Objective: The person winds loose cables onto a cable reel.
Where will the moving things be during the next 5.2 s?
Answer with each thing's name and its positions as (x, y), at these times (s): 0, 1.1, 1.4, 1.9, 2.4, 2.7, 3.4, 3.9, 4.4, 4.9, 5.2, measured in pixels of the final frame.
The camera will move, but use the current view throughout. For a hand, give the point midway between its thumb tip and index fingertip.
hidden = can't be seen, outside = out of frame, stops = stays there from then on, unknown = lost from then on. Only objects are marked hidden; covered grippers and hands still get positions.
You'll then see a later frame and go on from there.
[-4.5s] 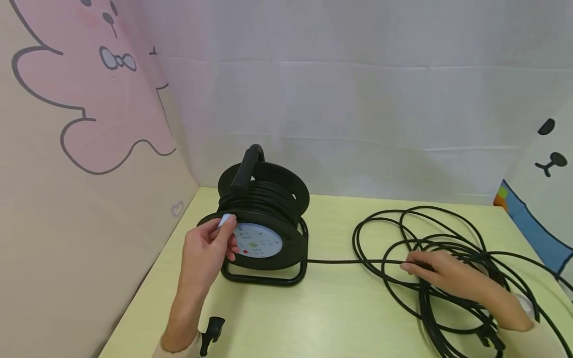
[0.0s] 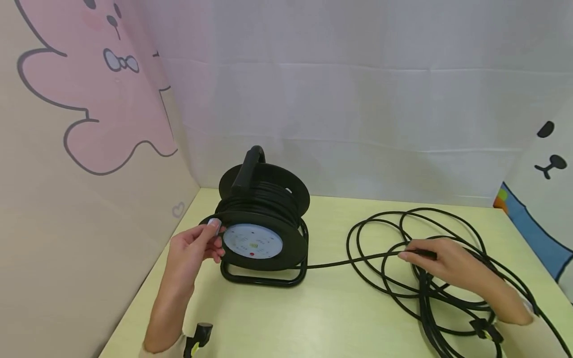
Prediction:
left hand: (220, 226) (284, 241) (296, 246) (305, 265) (289, 276) (275, 279) (236, 269) (215, 255) (207, 238) (225, 226) (243, 226)
right hand: (403, 260) (377, 257) (390, 249) (411, 238) (441, 231) (460, 233) (466, 252) (456, 261) (422, 256) (392, 257) (378, 262)

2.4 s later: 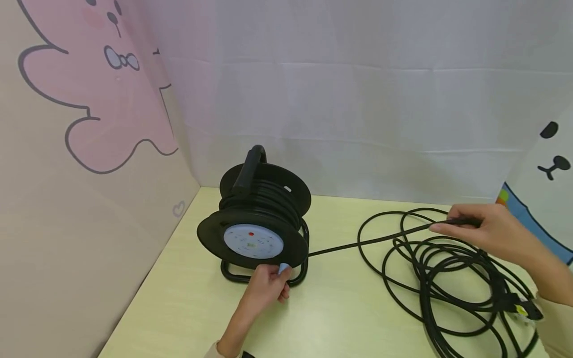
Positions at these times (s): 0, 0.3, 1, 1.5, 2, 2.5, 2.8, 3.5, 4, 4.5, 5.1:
left hand: (290, 276) (276, 279) (237, 268) (215, 255) (208, 238) (226, 226) (244, 226) (278, 233) (308, 255) (298, 272) (268, 276)
right hand: (444, 233) (463, 234) (468, 254) (458, 262) (424, 257) (394, 258) (379, 263) (358, 273) (373, 267) (405, 259) (438, 254)

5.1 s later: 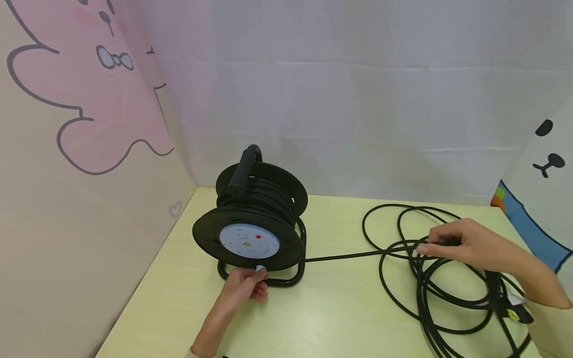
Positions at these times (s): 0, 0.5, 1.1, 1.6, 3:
left hand: (264, 276) (241, 271) (220, 261) (208, 248) (249, 230)
right hand: (433, 253) (437, 254) (424, 259) (409, 260) (360, 260)

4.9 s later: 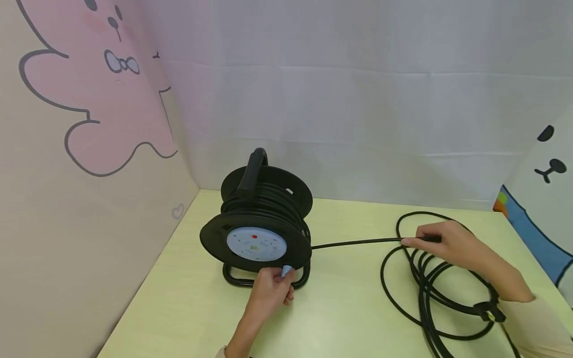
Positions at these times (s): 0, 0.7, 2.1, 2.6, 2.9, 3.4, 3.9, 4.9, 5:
left hand: (293, 278) (269, 278) (213, 244) (223, 231) (236, 228) (265, 235) (281, 242) (312, 262) (312, 264)
right hand: (415, 248) (479, 253) (402, 259) (372, 259) (363, 260) (353, 260) (352, 255) (379, 254) (387, 253)

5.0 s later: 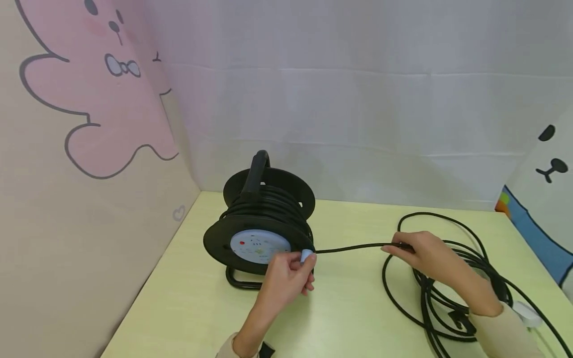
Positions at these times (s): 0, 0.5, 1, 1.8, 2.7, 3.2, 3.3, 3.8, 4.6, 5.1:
left hand: (314, 265) (313, 271) (310, 273) (308, 275) (295, 280) (279, 282) (274, 282) (242, 274) (215, 248) (232, 234)
right hand: (389, 254) (386, 256) (382, 269) (409, 267) (470, 258) (513, 259) (515, 264) (462, 272) (399, 264) (375, 262)

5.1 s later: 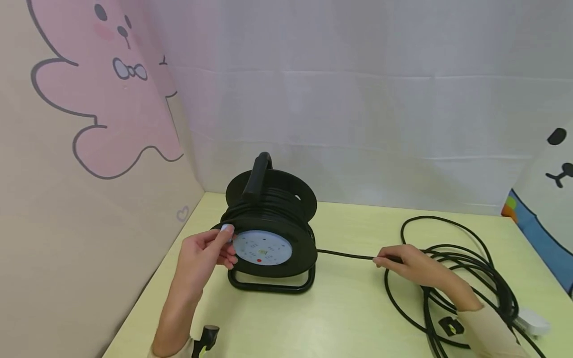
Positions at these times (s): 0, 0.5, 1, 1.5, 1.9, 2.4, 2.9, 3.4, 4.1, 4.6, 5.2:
left hand: (233, 235) (270, 239) (293, 249) (310, 259) (313, 266) (313, 272) (310, 276) (306, 278) (291, 282) (277, 282) (230, 266)
right hand: (377, 265) (370, 263) (353, 262) (352, 264) (384, 263) (429, 266) (431, 275) (448, 281) (510, 272) (526, 268) (449, 267)

